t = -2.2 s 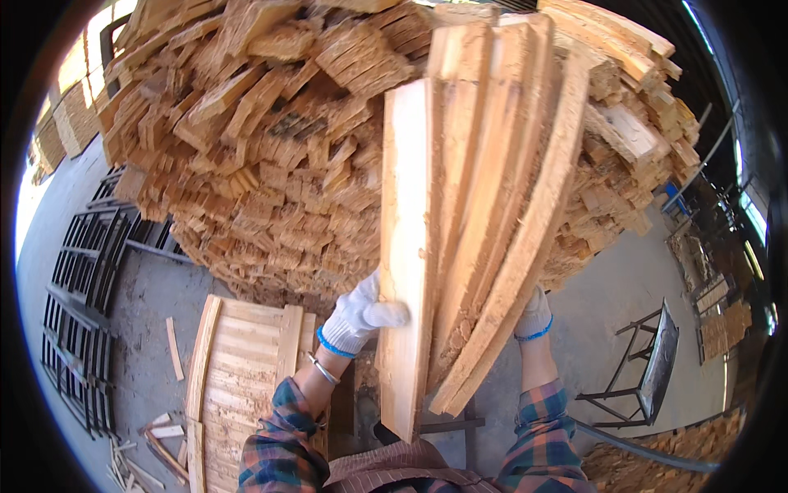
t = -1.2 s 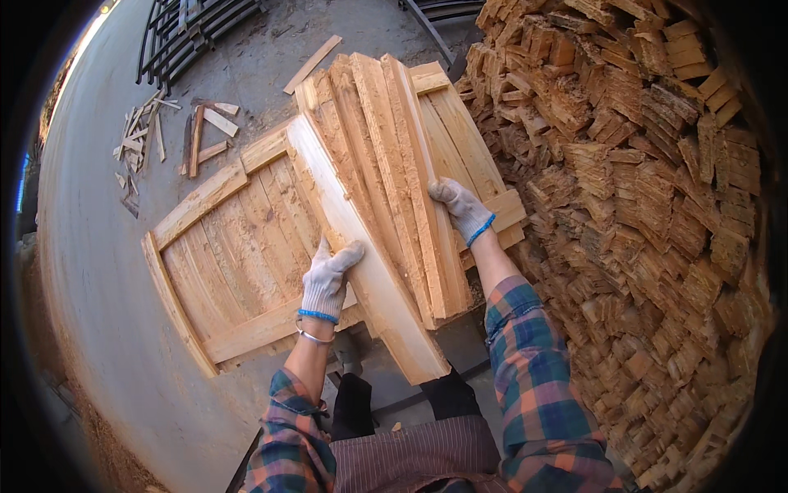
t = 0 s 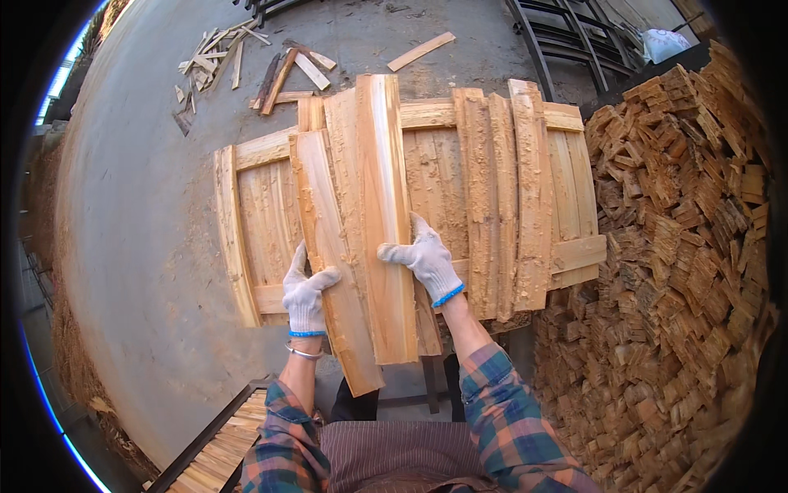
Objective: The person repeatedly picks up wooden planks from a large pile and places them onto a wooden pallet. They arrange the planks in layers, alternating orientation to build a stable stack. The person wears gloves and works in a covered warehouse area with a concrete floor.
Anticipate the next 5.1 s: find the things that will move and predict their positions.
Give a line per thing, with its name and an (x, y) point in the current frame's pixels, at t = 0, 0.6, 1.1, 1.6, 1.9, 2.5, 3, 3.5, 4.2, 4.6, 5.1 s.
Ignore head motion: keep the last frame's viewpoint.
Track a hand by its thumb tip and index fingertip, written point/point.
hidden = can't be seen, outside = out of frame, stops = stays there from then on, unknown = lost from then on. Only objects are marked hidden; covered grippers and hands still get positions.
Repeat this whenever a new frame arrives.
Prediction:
whitish wooden plank: (332, 259) (272, 244) (275, 235) (261, 236) stops
rough sawdust-covered plank: hidden (336, 226) (338, 219) (314, 226) stops
white-striped wooden plank: (388, 216) (382, 208) (342, 214) stops
plain tan plank: hidden hidden hidden (387, 194) (377, 206) (378, 212) (368, 208) stops
rough tan plank: (475, 203) (475, 203) (475, 203) (475, 203) (475, 203) (475, 203) (478, 202) (473, 193) (415, 201) (399, 208) (399, 208)
orange-tan wooden plank: hidden hidden hidden hidden hidden hidden hidden hidden (480, 197) (440, 190) (430, 196)
knotty wooden plank: hidden hidden hidden hidden hidden hidden hidden (530, 207) (525, 206) (522, 203) (501, 204)
left hand: (334, 273)/(315, 242) (254, 240)/(247, 225) (264, 240)/(246, 226) (238, 249)/(231, 248) (242, 249)/(235, 248) (238, 250)/(234, 246) (303, 226)/(284, 205) (499, 230)/(464, 193) (449, 226)/(417, 198) (465, 208)/(463, 181) (383, 231)/(356, 206)
right hand: (376, 250)/(401, 214) (363, 241)/(394, 190) (326, 260)/(347, 211) (388, 226)/(409, 180) (371, 232)/(401, 189) (363, 237)/(403, 198) (478, 223)/(524, 180) (544, 217)/(569, 189) (519, 211)/(542, 176) (508, 218)/(540, 180) (487, 218)/(515, 183)

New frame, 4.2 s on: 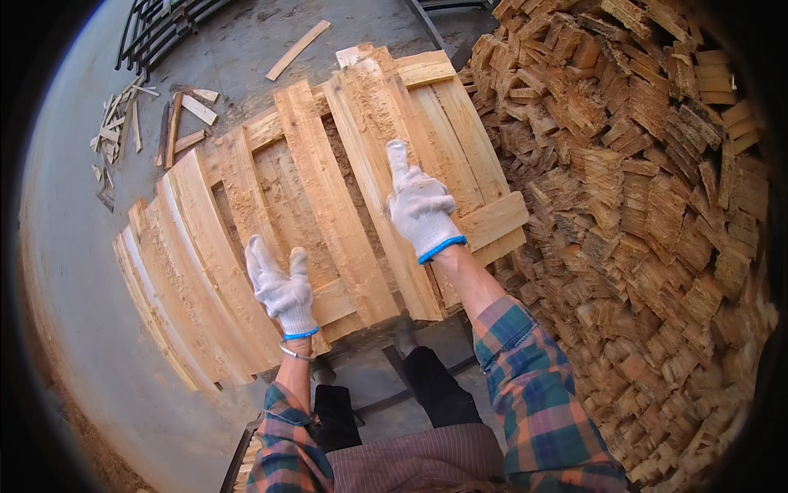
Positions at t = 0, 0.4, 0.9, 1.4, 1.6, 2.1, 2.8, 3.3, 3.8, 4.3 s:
rough tan plank: (265, 234) (250, 250) stops
orange-tan wooden plank: (332, 203) (288, 212) (269, 228) stops
knotty wooden plank: (382, 197) (373, 196) (358, 202) (311, 208) (311, 208) (311, 208) (311, 208) hidden hidden hidden
smooth pinkish plank: hidden hidden hidden hidden hidden (440, 164) (282, 413) (288, 387) (289, 394) (293, 386)
long tan plank: (419, 148) (419, 148) (419, 148) (419, 148) (421, 155) (460, 167) (180, 234) (157, 161) (162, 177) (164, 184)
left hand: (306, 249)/(262, 233) (325, 220)/(311, 191) (247, 276)/(216, 260) (247, 286)/(219, 268) (245, 286)/(218, 268) (246, 286)/(220, 268) (246, 416)/(253, 402) (261, 396)/(261, 387) (250, 397)/(259, 384) (262, 390)/(263, 382)
right hand: (383, 203)/(400, 150) (372, 216)/(392, 158) (355, 220)/(375, 169) (343, 204)/(358, 148) (391, 202)/(436, 138) (438, 190)/(453, 152) (217, 266)/(184, 225) (171, 174)/(157, 162) (187, 178)/(165, 162) (189, 193)/(161, 174)

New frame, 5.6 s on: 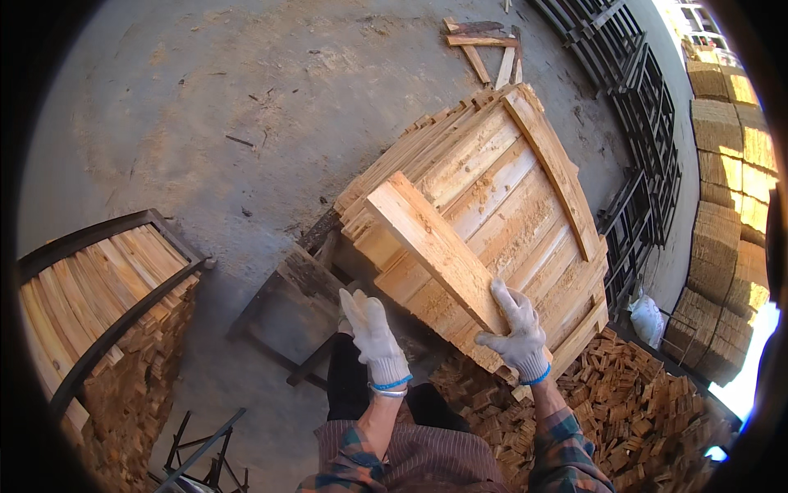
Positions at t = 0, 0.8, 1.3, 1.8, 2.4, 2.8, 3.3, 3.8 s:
knotty wooden plank: hidden (563, 314) (549, 317) (545, 322) (549, 320) (562, 321) stops
smooth pinkish plank: (443, 253) (435, 286) (435, 286) (431, 285) (414, 278) (414, 273) (407, 287) (408, 285)
left hand: (382, 301)/(357, 286) (446, 148)/(414, 116) (402, 112)/(389, 109) (494, 295)/(503, 247) (473, 303)/(489, 257) (438, 307)/(479, 266) (434, 325)/(472, 284) (485, 302)/(498, 273)
right hand: (474, 341)/(493, 285) (558, 318)/(562, 326) (548, 318)/(551, 328) (600, 239)/(608, 236) (569, 303)/(577, 304) (507, 342)/(537, 316) (478, 355)/(508, 326) (547, 340)/(564, 344)

